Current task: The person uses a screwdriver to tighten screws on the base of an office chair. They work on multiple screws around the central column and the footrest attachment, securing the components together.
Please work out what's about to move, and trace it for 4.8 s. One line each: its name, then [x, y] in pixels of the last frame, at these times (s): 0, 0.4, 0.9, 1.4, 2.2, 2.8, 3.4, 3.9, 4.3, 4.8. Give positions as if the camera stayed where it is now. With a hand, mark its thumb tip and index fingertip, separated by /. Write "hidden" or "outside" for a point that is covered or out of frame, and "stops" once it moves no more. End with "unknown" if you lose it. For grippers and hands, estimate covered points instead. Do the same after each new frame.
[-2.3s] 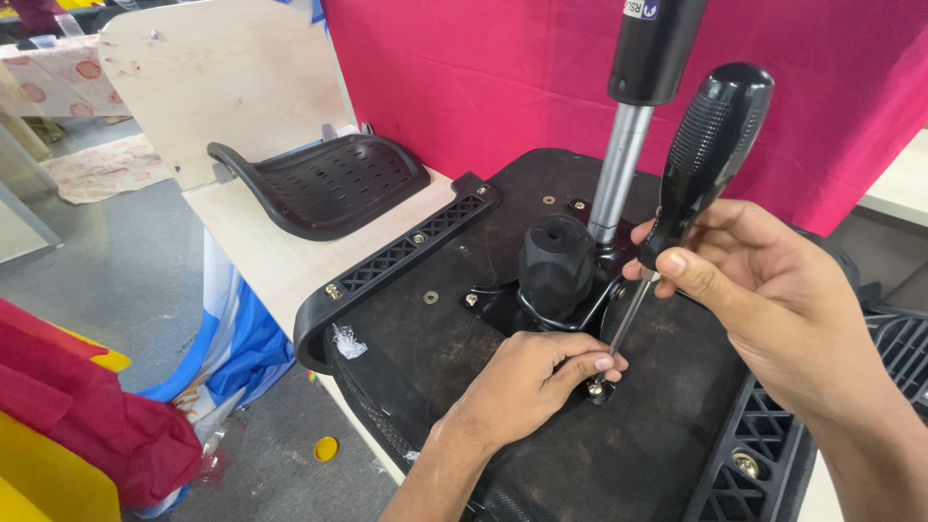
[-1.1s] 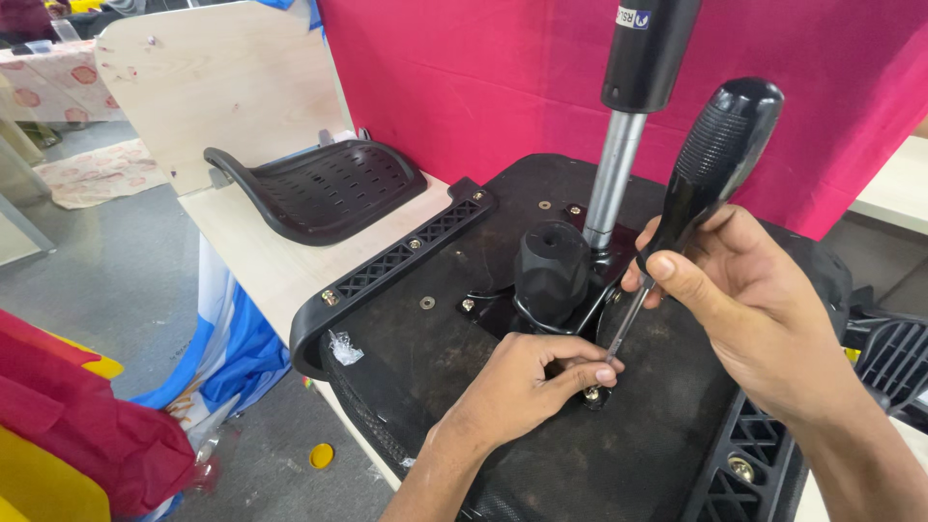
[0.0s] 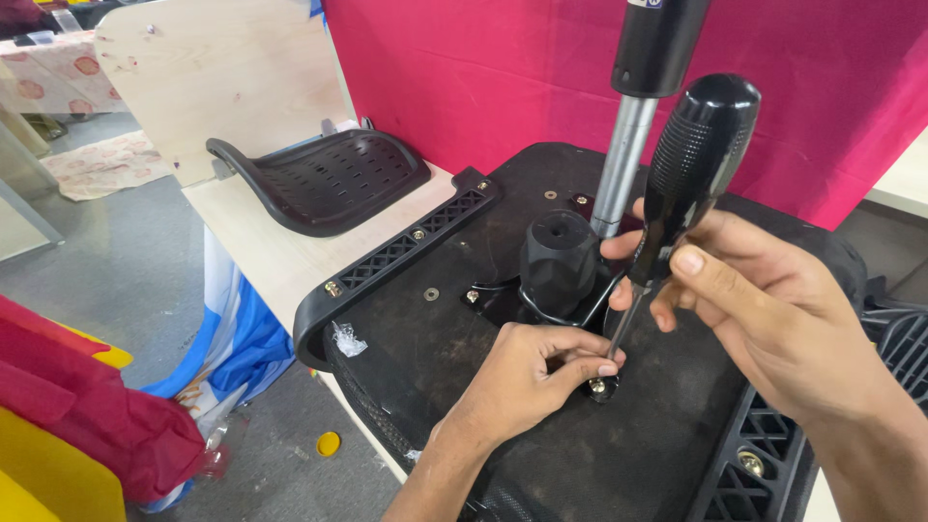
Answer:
black-handled screwdriver: [671, 210] [671, 209] [694, 214] [689, 218] [664, 211] [686, 213] [662, 208] [664, 203] [661, 207] [665, 214]
right hand: [692, 253]/[641, 220] [670, 263]/[647, 231] [674, 283]/[660, 226] [684, 274]/[650, 212] [647, 271]/[643, 230] [680, 252]/[643, 222] [677, 247]/[625, 218] [668, 253]/[632, 211] [664, 251]/[628, 215] [670, 260]/[635, 225]

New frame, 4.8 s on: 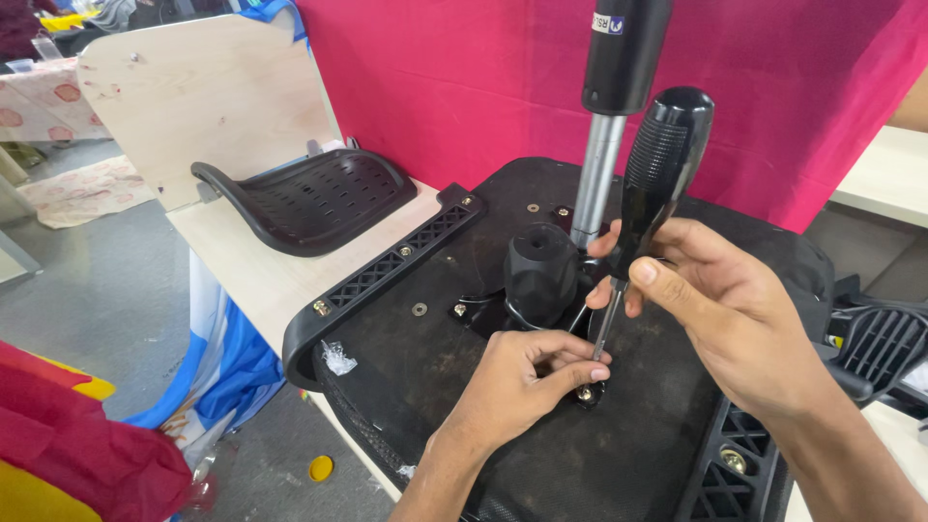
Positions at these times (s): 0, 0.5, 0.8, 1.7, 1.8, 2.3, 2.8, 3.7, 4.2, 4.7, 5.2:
black-handled screwdriver: [639, 220] [670, 222] [671, 221] [700, 212] [706, 210] [709, 221] [706, 222] [712, 221] [697, 223] [691, 232] [686, 225]
left hand: [602, 372]/[601, 360] [616, 372]/[602, 377] stops
right hand: [645, 264]/[611, 231] [675, 266]/[628, 230] [672, 268]/[637, 232] [653, 169]/[696, 222] [656, 167]/[693, 221] [686, 207]/[688, 249] [650, 182]/[678, 249] [673, 167]/[707, 217] [635, 179]/[673, 227] [658, 209]/[708, 257] [626, 180]/[665, 241]

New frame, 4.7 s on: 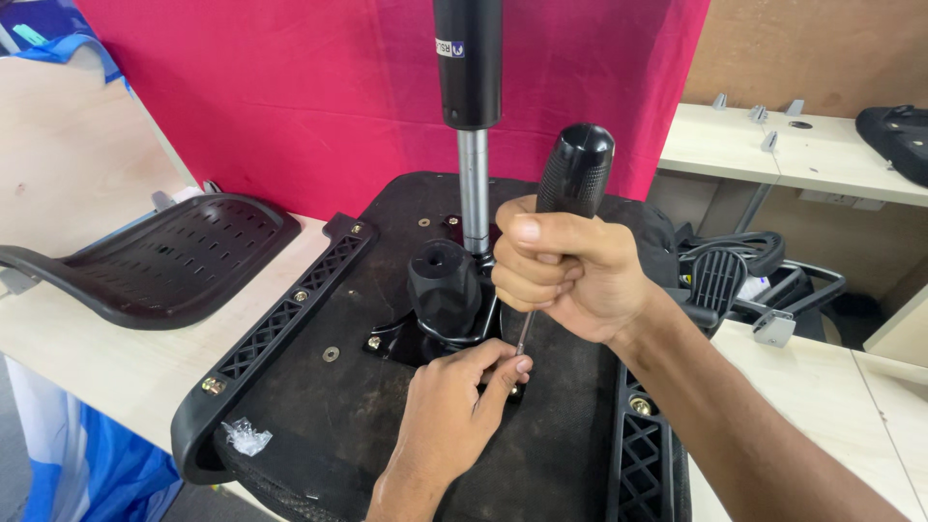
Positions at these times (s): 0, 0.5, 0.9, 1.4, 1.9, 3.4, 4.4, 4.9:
black-handled screwdriver: [557, 229] [552, 223] [569, 227] [563, 238] [576, 231] [396, 205] [384, 195] [390, 195]
left hand: [527, 358]/[522, 366] [518, 358]/[521, 367] [518, 360]/[519, 369] [526, 371]/[516, 376] [520, 362]/[519, 371] [384, 312]/[389, 313] [390, 321]/[388, 311] [393, 338]/[384, 308]
right hand: [522, 219]/[572, 251] [492, 195]/[537, 243] [506, 205]/[557, 242] [512, 251]/[570, 268] [512, 213]/[555, 262] [371, 226]/[371, 181] [368, 224]/[356, 182] [372, 218]/[367, 184]

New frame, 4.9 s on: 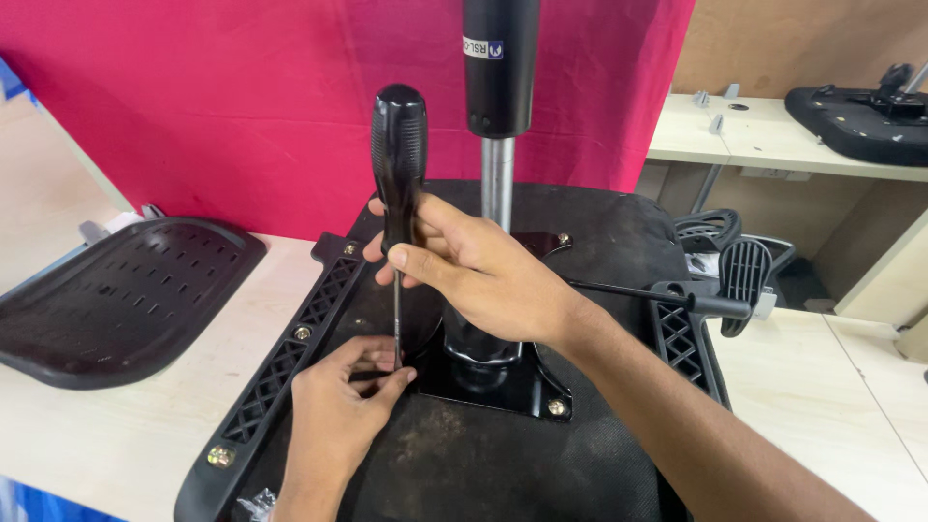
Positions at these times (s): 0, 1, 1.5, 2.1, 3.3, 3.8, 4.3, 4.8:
black-handled screwdriver: [399, 216] [407, 215] [406, 216] [399, 219] [392, 226] stops
left hand: [410, 370]/[395, 337] [364, 326]/[394, 339] [375, 347]/[400, 343] [397, 363]/[398, 351] [401, 355]/[404, 345] stops
right hand: [396, 248]/[378, 207] [383, 244]/[386, 211] [382, 252]/[384, 217] [385, 250]/[371, 208] [379, 249]/[366, 231] [380, 253]/[372, 232] [377, 267]/[365, 242] [374, 265]/[365, 240]

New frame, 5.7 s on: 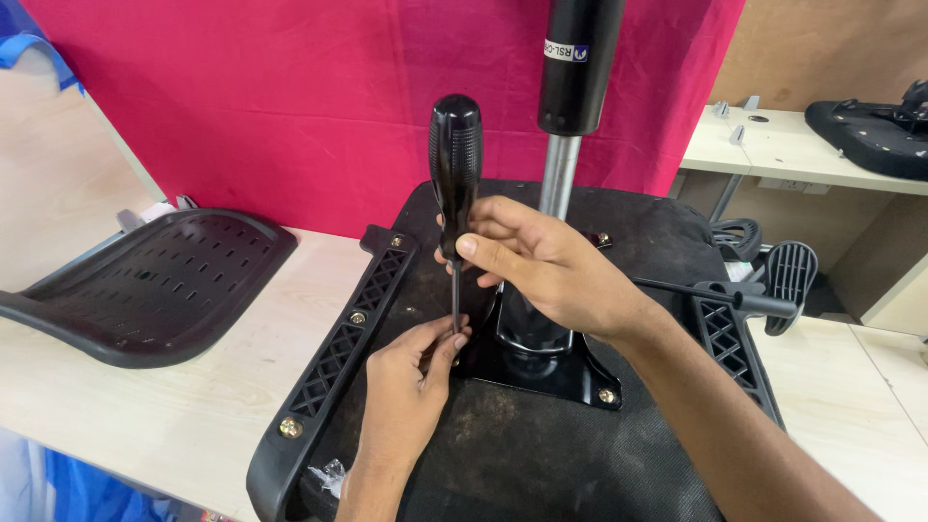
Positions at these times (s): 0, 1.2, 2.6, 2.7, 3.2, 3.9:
right hand: [470, 244]/[448, 227] [470, 241]/[452, 217] [470, 240]/[452, 200] [470, 239]/[454, 207] [466, 245]/[455, 213] [463, 244]/[447, 217]

